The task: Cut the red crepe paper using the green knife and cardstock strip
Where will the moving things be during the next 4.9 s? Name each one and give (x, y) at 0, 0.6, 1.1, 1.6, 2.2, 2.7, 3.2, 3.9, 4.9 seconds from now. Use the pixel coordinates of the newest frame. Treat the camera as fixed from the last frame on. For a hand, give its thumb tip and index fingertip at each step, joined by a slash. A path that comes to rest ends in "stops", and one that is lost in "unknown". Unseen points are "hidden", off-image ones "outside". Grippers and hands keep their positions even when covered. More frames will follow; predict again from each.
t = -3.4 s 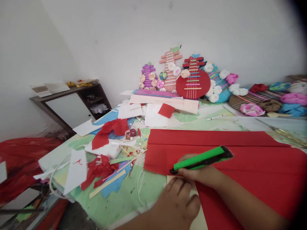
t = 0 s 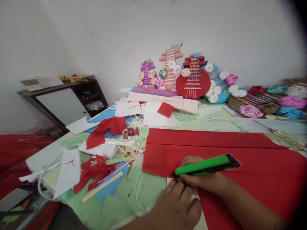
left hand: (192, 206)/(195, 203) (200, 211)/(194, 202) (195, 202)/(193, 202) (195, 204)/(194, 202) (195, 202)/(193, 202) (194, 199)/(195, 200) stops

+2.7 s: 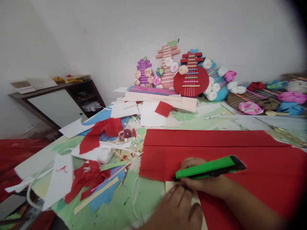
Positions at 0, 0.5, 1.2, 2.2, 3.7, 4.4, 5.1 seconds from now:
green utility knife: (209, 169) (210, 172) (211, 169) (210, 172) (215, 170) (213, 168) (212, 169)
right hand: (182, 180)/(181, 181) (181, 183)/(181, 182) (184, 182)/(182, 180) (181, 184)/(178, 182) (184, 182)/(184, 179) stops

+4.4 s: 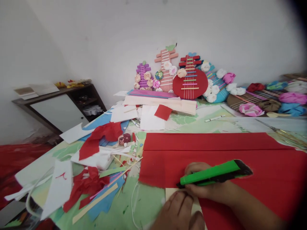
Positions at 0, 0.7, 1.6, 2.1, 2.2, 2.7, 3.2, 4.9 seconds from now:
green utility knife: (214, 174) (213, 175) (216, 172) (219, 175) (235, 192) (222, 185) (221, 182) (226, 188)

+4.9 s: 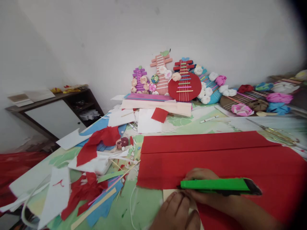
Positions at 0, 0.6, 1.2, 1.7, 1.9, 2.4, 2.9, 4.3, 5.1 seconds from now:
green utility knife: (219, 186) (220, 184) (229, 186) (223, 183) (222, 182) (217, 182) (221, 179) (221, 180) (224, 182)
right hand: (184, 190)/(184, 192) (185, 189)/(187, 193) (189, 188)/(190, 190) (189, 189)/(191, 192) (189, 190)/(188, 190) (187, 192)/(188, 192) (190, 189)/(189, 186) (190, 190)/(189, 189) (192, 191)/(191, 191)

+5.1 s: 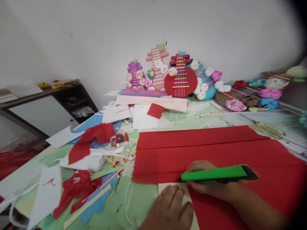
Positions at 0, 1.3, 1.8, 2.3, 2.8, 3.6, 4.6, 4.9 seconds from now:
green utility knife: (217, 174) (219, 168) (218, 169) (217, 172) (218, 170) (219, 169) (222, 163) (220, 159)
pale yellow cardstock strip: (179, 213) (179, 213) (179, 213) (179, 213) (179, 213) (179, 213) (167, 219) (149, 229)
left hand: (187, 207)/(189, 206) (187, 204)/(187, 204) (187, 206)/(187, 205) (186, 206)/(186, 205) (187, 206)/(187, 206) (186, 206)/(186, 206) (174, 211)/(175, 205) outside/(159, 209)
right hand: (186, 185)/(185, 184) (193, 182)/(189, 179) (193, 182)/(190, 179) (191, 184)/(189, 183) (192, 182)/(191, 182) (194, 180)/(192, 181) (196, 175)/(194, 172) (197, 170)/(196, 169)

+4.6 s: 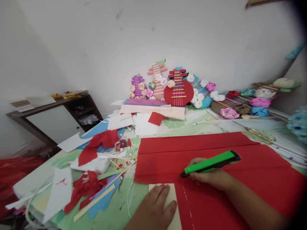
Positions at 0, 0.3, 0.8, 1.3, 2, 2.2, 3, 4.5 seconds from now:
green utility knife: (211, 164) (210, 160) (211, 159) (211, 159) (238, 181) (253, 213) (234, 200) (240, 204)
pale yellow cardstock strip: (164, 213) (147, 219) (132, 220) (126, 222) stops
left hand: (170, 208)/(171, 203) (165, 229)/(157, 205) (143, 226)/(153, 214) outside/(174, 222) outside outside outside outside
right hand: (190, 174)/(189, 172) (190, 170)/(190, 170) (190, 168)/(189, 169) (190, 165)/(187, 157) (200, 186)/(196, 179) (206, 205)/(201, 199) (198, 194)/(197, 197) (200, 191)/(199, 187)

